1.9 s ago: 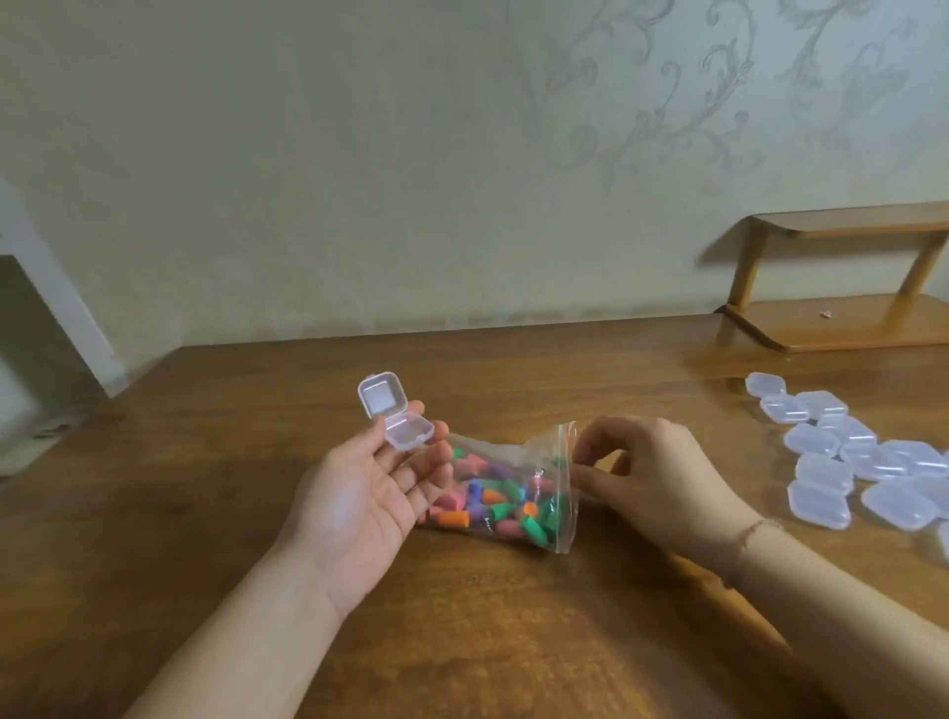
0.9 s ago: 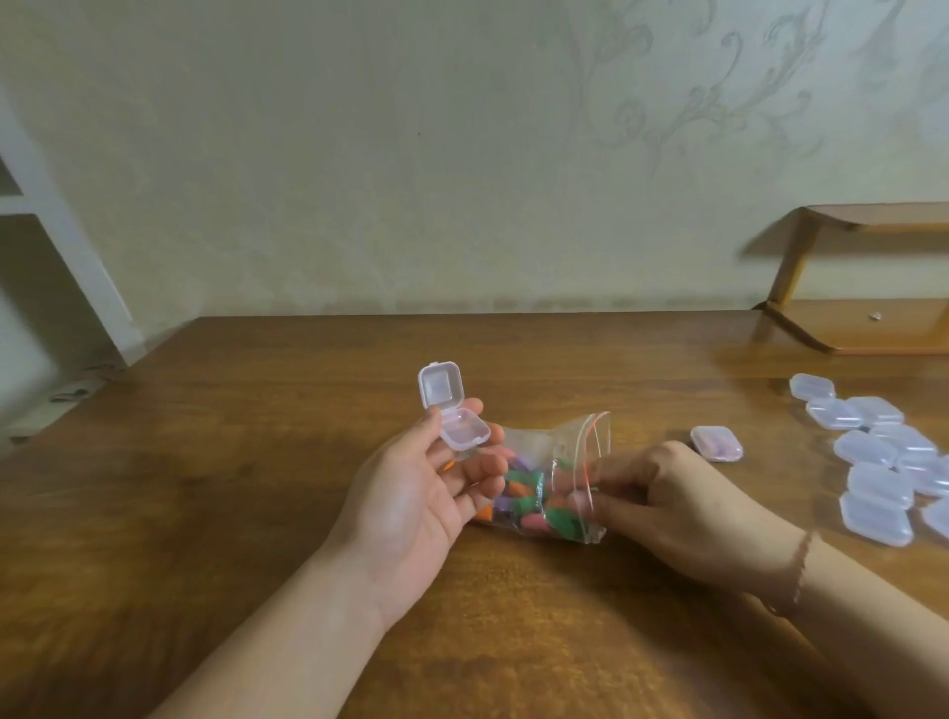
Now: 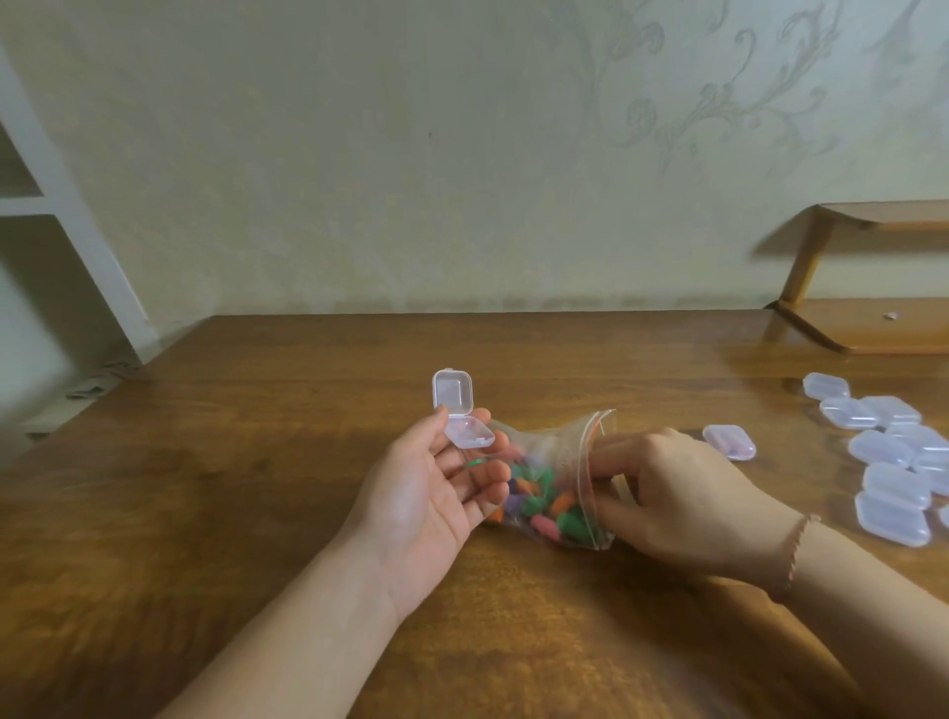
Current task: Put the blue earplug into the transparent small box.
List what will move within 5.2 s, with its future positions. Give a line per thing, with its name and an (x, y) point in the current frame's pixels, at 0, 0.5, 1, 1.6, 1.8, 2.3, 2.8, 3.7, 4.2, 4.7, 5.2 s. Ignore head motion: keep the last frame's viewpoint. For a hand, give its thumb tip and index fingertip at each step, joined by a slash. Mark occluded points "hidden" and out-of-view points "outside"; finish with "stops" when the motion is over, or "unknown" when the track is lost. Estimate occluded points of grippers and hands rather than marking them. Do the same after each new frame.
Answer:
small clear plastic box: (461, 412) (423, 391) (429, 402) (468, 406) (504, 412) (512, 430) (484, 427) (490, 433) (539, 449) (534, 454) (546, 473)
blue earplug: hidden hidden hidden (644, 444) (616, 400) (519, 459) (488, 448) (494, 454) (542, 476) stops
blue earplug: hidden hidden hidden hidden hidden hidden hidden (608, 469) (580, 441) (557, 471) (555, 476)
zip bag of colorful earplugs: (546, 486) (516, 483) (502, 485) (603, 517) stops
left hand: (458, 407)/(500, 413) (414, 388)/(451, 387) (420, 398)/(459, 403) (458, 403)/(497, 406) (496, 419)/(527, 407) (512, 427)/(550, 428) (466, 395)/(514, 418) (477, 400)/(517, 419) (517, 406)/(583, 429) (508, 395)/(578, 438) (566, 505)/(566, 416)
right hand: (583, 493)/(570, 498) (552, 477)/(532, 471) (499, 476)/(498, 461) (650, 435)/(638, 443) (623, 395)/(614, 394) (533, 436)/(541, 438) (606, 487)/(594, 484) (613, 469)/(617, 472) (602, 454)/(597, 460) (564, 475)/(571, 479) (550, 448)/(553, 469)

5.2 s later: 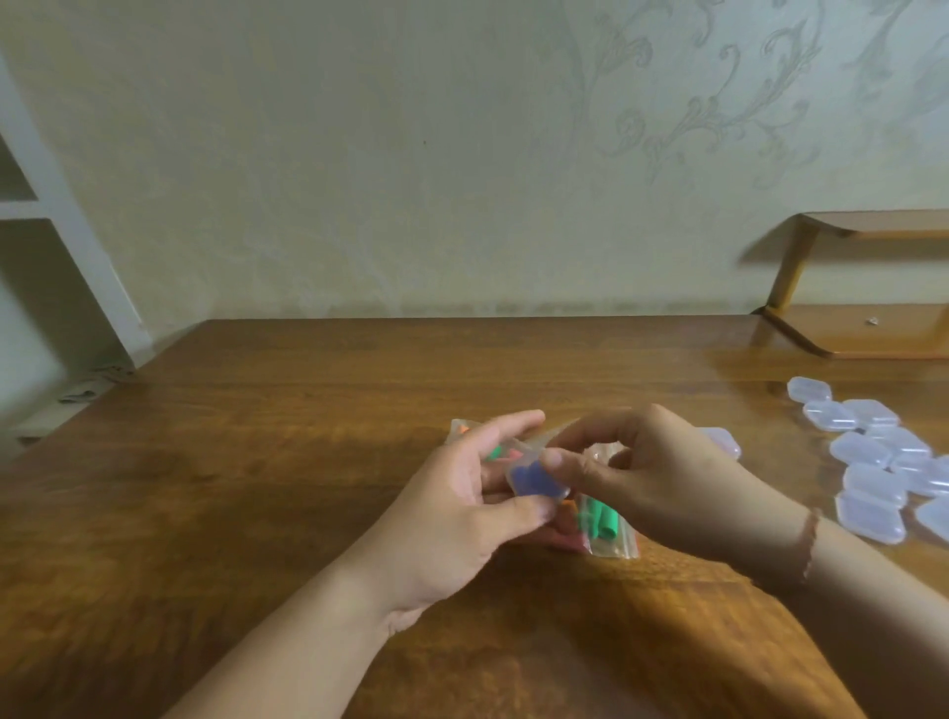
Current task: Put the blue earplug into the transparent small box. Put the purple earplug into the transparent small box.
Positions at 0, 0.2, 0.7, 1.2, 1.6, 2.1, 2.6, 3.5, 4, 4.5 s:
small clear plastic box: (535, 473) (543, 443) (529, 445) (727, 401) (757, 444) stops
small clear plastic box: (869, 517) (869, 517) (869, 517) (869, 517) (869, 517) (896, 490) (653, 479) (608, 491) (608, 499) (649, 555)
blue earplug: (528, 479) (534, 447) (520, 443) (722, 400) (753, 444) stops
blue earplug: (544, 476) (551, 445) (537, 444) (736, 405) (764, 446) stops
zip bag of colorful earplugs: (590, 516) (590, 516) (590, 516) (590, 516) (642, 489) (651, 496) (587, 491) stops
left hand: (555, 504)/(555, 417) (555, 471)/(547, 410) (550, 469)/(536, 416) (623, 560)/(588, 413) (637, 541)/(610, 422) (653, 532)/(613, 429) (662, 528)/(647, 446) (618, 500)/(639, 484) (611, 503)/(628, 493) (661, 580)/(688, 553)
right hand: (540, 448)/(542, 469) (555, 419)/(545, 445) (539, 497)/(517, 426) (730, 426)/(726, 388) (762, 448)/(750, 427) (870, 555)/(822, 485) (640, 502)/(609, 425) (644, 510)/(640, 509) (642, 521)/(635, 514) (643, 488)/(658, 495)

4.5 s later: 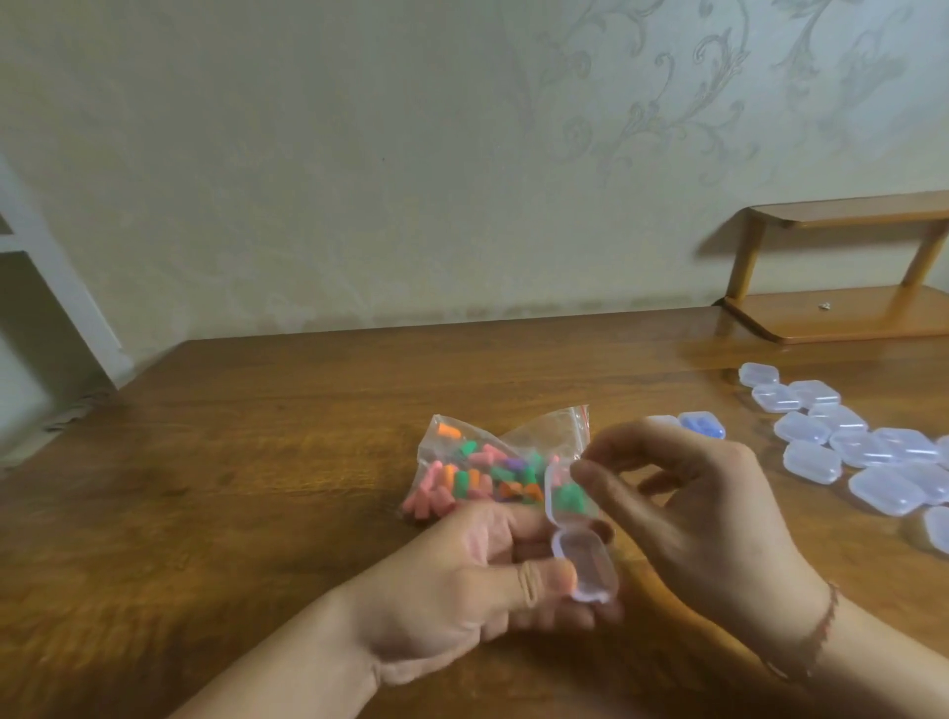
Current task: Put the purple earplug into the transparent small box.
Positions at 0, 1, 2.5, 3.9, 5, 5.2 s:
small clear plastic box: (578, 534) (413, 424) (470, 454) (442, 444) (452, 442) (427, 435)
purple earplug: hidden hidden (489, 444) (534, 485) (455, 460) (433, 450)
left hand: (582, 555)/(616, 530) (404, 391)/(434, 407) (445, 415)/(501, 440) (420, 407)/(475, 437) (428, 405)/(479, 430) (405, 400)/(453, 425)
right hand: (572, 472)/(583, 477) (530, 464)/(520, 453) (477, 470)/(498, 453) (517, 504)/(517, 491) (557, 394)/(549, 399) (579, 447)/(582, 462)

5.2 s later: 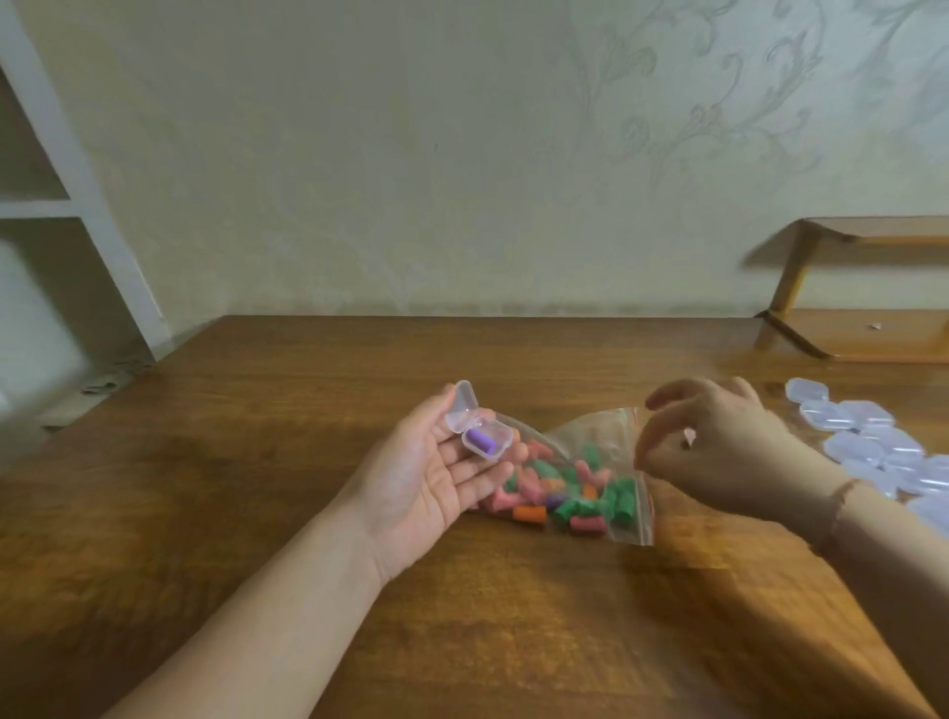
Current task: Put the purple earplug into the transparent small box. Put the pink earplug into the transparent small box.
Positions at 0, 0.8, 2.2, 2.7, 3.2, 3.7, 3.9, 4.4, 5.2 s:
small clear plastic box: (476, 426) (486, 435) (536, 456) (536, 460) (534, 456) (545, 445) (574, 422) (815, 424) (795, 443)
purple earplug: (482, 440) (490, 449) (538, 475) (536, 481) (535, 478) (536, 448) (564, 425) (797, 425) (781, 443)
purple earplug: hidden hidden (632, 405) (565, 448) (553, 468) (552, 443) (579, 418) (815, 424) (795, 444)
zip bag of colorful earplugs: (566, 483) (567, 486) (590, 497) stops
left hand: (458, 388)/(501, 417) (470, 399)/(511, 426) (521, 413)/(560, 438) (522, 415)/(561, 439) (514, 402)/(567, 438) (554, 466)/(572, 377) (608, 462)/(602, 382) (826, 438)/(830, 412) (806, 447)/(816, 437)
right hand: (628, 449)/(631, 464) (570, 490)/(563, 465) (628, 375)/(620, 393) (567, 464)/(540, 433) (566, 454)/(557, 452) (555, 454)/(563, 413) (584, 422)/(610, 398) (922, 364)/(929, 359) (880, 501)/(853, 445)

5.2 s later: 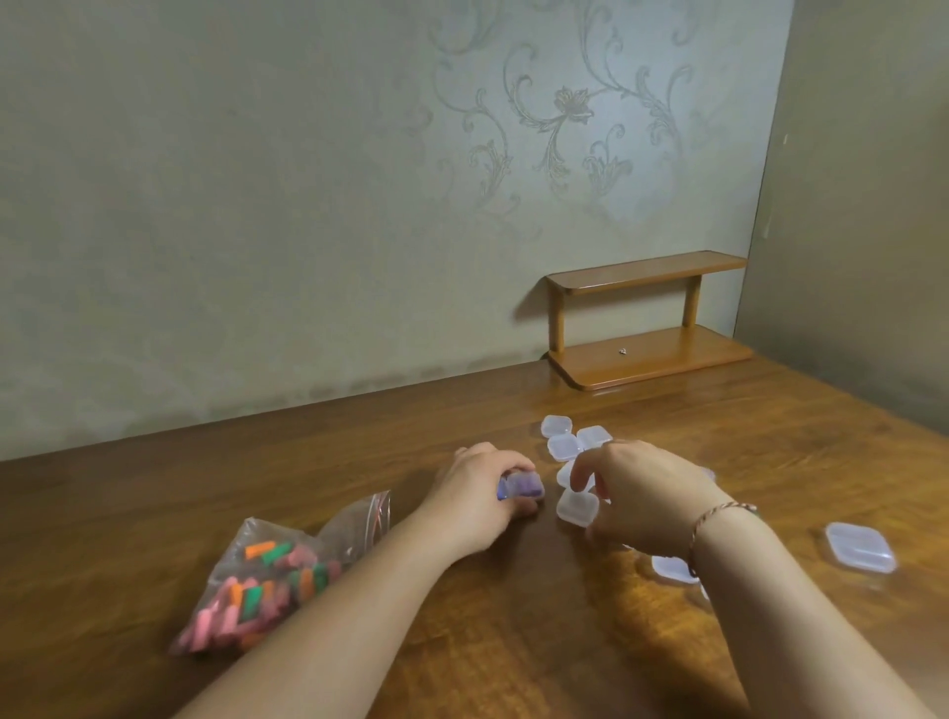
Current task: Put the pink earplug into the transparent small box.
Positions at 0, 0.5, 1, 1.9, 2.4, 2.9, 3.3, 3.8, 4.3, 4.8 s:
small clear plastic box: (522, 485) (504, 491) (492, 496) stops
small clear plastic box: (578, 507) (575, 507) (276, 530) (210, 585) (228, 573) (227, 574) (209, 552) (145, 567) (127, 570) (225, 570)
purple earplug: (516, 486) (497, 494) stops
purple earplug: (529, 483) (512, 491) (504, 493) stops
pink earplug: hidden hidden hidden hidden hidden hidden hidden hidden (365, 547) (233, 574)
left hand: (534, 485)/(544, 473) (525, 494)/(518, 434) (260, 577)/(275, 509) (179, 633)/(242, 553) (204, 605)/(247, 542) (199, 598)/(256, 549) (202, 560)/(233, 497) (150, 524)/(204, 522) (109, 535)/(179, 531) (178, 539)/(259, 530)
right hand: (578, 523)/(561, 476) (559, 509)/(568, 486) (256, 564)/(251, 503) (234, 596)/(249, 587) (251, 561)/(265, 564) (243, 575)/(264, 575) (260, 539)/(255, 529) (314, 591)/(333, 576) (359, 561)/(343, 532) (244, 566)/(229, 571)

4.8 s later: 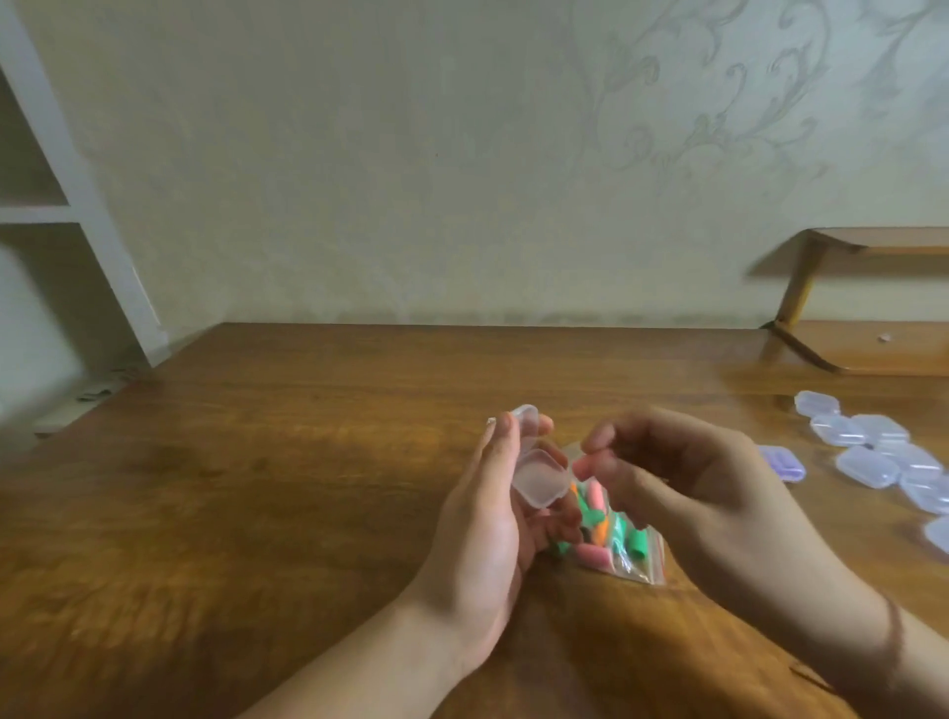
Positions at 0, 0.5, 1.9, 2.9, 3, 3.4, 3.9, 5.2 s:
small clear plastic box: (537, 460) (550, 470) (413, 399) (569, 485) (570, 486) (544, 462) (561, 480) (844, 425)
pink earplug: (584, 465) (562, 478) (424, 417) (503, 452) (512, 457) (553, 474) (560, 487) (839, 426)
pink earplug: hidden hidden (627, 491) (575, 478) (570, 479) (589, 452) (575, 473) (853, 424)
left hand: (517, 417)/(562, 431) (532, 416)/(596, 432) (381, 366)/(438, 366) (560, 443)/(612, 456) (562, 449)/(616, 462) (525, 448)/(571, 435) (556, 464)/(595, 439) (814, 459)/(789, 388)
right hand: (592, 461)/(585, 462) (549, 492)/(556, 458) (622, 481)/(622, 475) (576, 493)/(579, 490) (561, 489)/(570, 492) (601, 473)/(593, 461) (567, 485)/(570, 478) (848, 411)/(852, 424)

